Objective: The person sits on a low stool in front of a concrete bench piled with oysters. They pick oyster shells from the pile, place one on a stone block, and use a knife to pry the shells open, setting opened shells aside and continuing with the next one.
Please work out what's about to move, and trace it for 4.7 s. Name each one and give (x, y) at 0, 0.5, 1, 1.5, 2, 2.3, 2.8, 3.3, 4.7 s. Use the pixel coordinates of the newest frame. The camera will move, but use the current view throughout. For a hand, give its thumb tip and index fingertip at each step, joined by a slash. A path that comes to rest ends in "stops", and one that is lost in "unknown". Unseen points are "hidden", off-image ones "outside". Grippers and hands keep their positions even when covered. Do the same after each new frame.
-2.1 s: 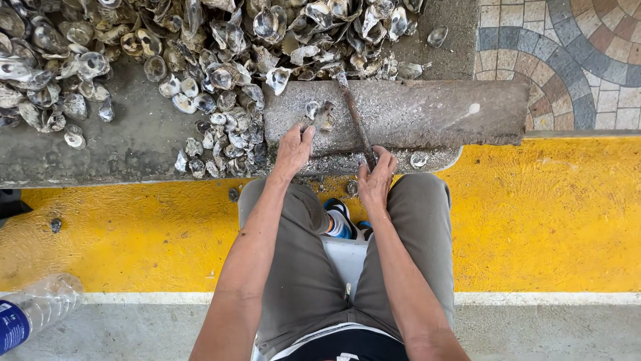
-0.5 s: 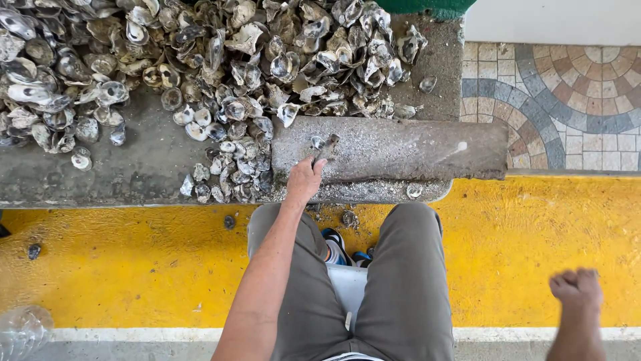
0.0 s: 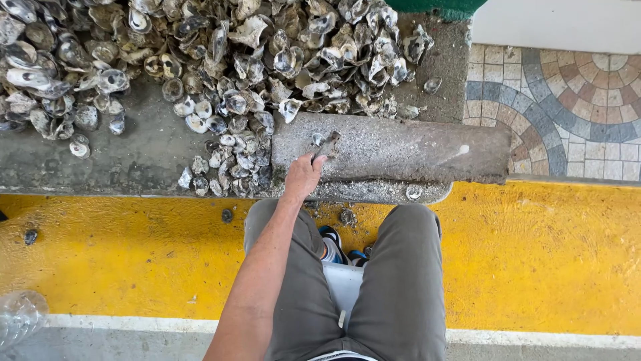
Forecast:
rusty metal rod knife: hidden hidden (367, 145) (387, 157) (486, 162) (532, 194) (527, 195) hidden (352, 153)
left hand: (325, 156)/(317, 162) (326, 154)/(317, 154) (330, 152)/(321, 152) (332, 155)/(322, 155) (331, 156)/(322, 154) (332, 156)/(322, 154) (334, 157)/(324, 155) (333, 154)/(324, 152) (331, 152)/(323, 149)

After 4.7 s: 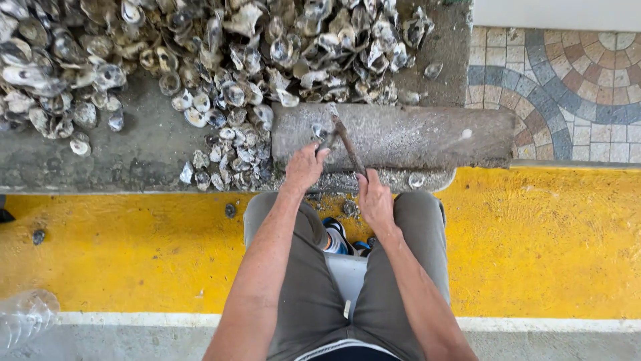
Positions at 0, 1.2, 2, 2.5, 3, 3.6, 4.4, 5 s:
rusty metal rod knife: (349, 146) (349, 145) (366, 137) (353, 146) (359, 138) stops
gray metal pipe tool: (327, 141) (328, 138) (330, 135) (327, 139) (328, 163) (335, 157) (337, 155) (325, 158)
cupped oyster shell: (319, 132) (319, 132) (319, 132) (319, 132) (319, 132) (301, 134) stops
left hand: (327, 146)/(319, 143) (329, 146)/(319, 141) (330, 145)/(320, 145) (327, 148)/(321, 147) (326, 155)/(334, 154) (296, 142)/(291, 142) (266, 152)/(279, 132) (292, 129)/(301, 138)
right hand: (362, 174)/(366, 175) (356, 175)/(360, 177) (371, 174)/(373, 177) (354, 183)/(360, 181) (365, 181)/(376, 156) (347, 180)/(345, 166) (347, 178)/(345, 166) (339, 180)/(342, 162)

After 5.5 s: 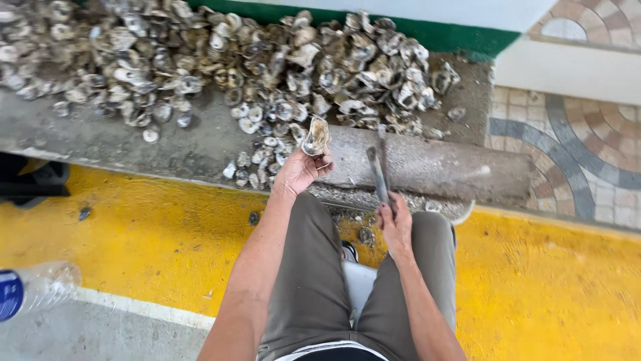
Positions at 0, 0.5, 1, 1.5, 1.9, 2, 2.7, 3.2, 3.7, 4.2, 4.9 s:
gray metal pipe tool: (379, 180) (377, 193) (377, 196) (367, 207) (388, 223) (391, 227) (377, 218) (375, 218) (377, 215) (380, 202) (377, 205)
cupped oyster shell: (317, 137) (256, 214) (267, 233) (265, 243) (256, 209) (264, 218) (297, 236) (344, 235) (350, 224) (354, 224) (346, 183)
left hand: (312, 142)/(325, 143) (250, 207)/(262, 209) (263, 232)/(274, 234) (262, 237)/(272, 237) (250, 208)/(261, 209) (255, 210)/(267, 211) (290, 219)/(303, 214) (334, 216)/(348, 222) (341, 206)/(357, 213) (345, 205)/(358, 210) (332, 160)/(356, 157)
right hand: (383, 205)/(386, 193) (381, 213)/(381, 205) (380, 218)/(378, 211) (373, 226)/(372, 222) (377, 240)/(377, 238) (376, 242)/(376, 239) (367, 238)/(369, 235) (368, 233)/(369, 229) (372, 229)/(371, 224) (376, 224)/(371, 222) (376, 222)/(370, 218)

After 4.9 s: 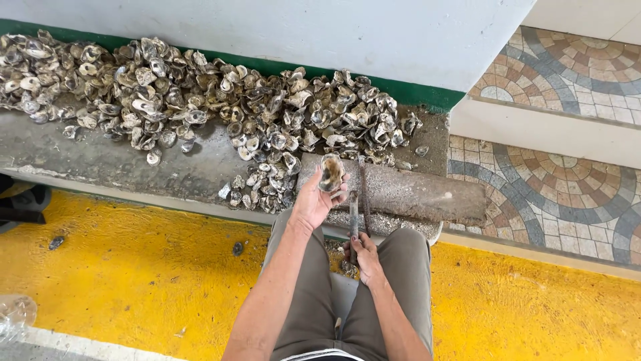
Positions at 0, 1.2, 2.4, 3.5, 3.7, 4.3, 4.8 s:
cupped oyster shell: (330, 173) (164, 187) hidden hidden hidden hidden hidden
left hand: (318, 169)/(337, 167) (163, 187)/(167, 185) (294, 175)/(296, 174) (343, 233)/(344, 231) (336, 232)/(343, 235) (333, 240)/(349, 248) (345, 243)/(352, 247)

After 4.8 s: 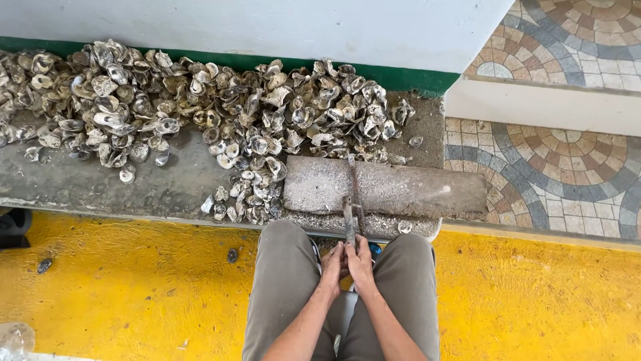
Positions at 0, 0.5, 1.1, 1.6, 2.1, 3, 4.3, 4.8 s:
gray metal pipe tool: (350, 225) (351, 224) (339, 214) (334, 207) (336, 204) (336, 202) (370, 165) (376, 161)
rough oyster shell cluster: hidden hidden hidden hidden hidden (304, 135) (325, 181) (319, 182)
left hand: (340, 244)/(348, 247) (304, 174)/(300, 174) (282, 133)/(242, 117) (301, 117)/(302, 97) (283, 137)/(263, 125) (312, 136)/(307, 130) (318, 190)/(316, 189) (315, 188)/(310, 185)
right hand: (347, 244)/(350, 236) (345, 243)/(343, 248) (332, 242)/(333, 246) (328, 239)/(328, 241) (330, 236)/(330, 242) (328, 233)/(329, 239) (366, 193)/(378, 178) (357, 213)/(366, 203)

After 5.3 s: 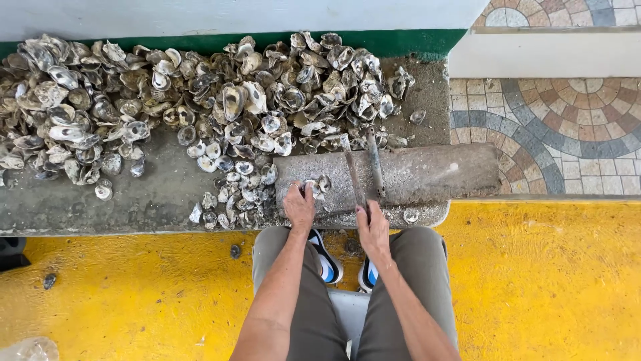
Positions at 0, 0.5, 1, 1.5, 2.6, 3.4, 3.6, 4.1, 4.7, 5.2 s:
rusty metal rod knife: (354, 175) (335, 204) (341, 203) (336, 210) (332, 204) (336, 201) (336, 205) (335, 203) (338, 199) (356, 205)
rough oyster shell cluster: (317, 187) (316, 184) (317, 182) (320, 184) (317, 174) (316, 181) (318, 177) (319, 174) (317, 180) (311, 177)
left hand: (308, 183)/(303, 186) (315, 181)/(310, 186) (314, 183)/(312, 195) (318, 186)/(313, 197) (313, 182)/(310, 192) (314, 181)/(313, 194) (313, 181)/(311, 193) (315, 184)/(311, 195) (314, 183)/(311, 195) (313, 188)/(313, 190)
right hand: (361, 210)/(360, 210) (343, 234)/(350, 222) (346, 234)/(352, 225) (347, 236)/(341, 240) (346, 234)/(349, 226) (349, 234)/(352, 228) (349, 236)/(350, 230) (347, 230)/(350, 225) (349, 231)/(353, 222) (361, 231)/(358, 233)

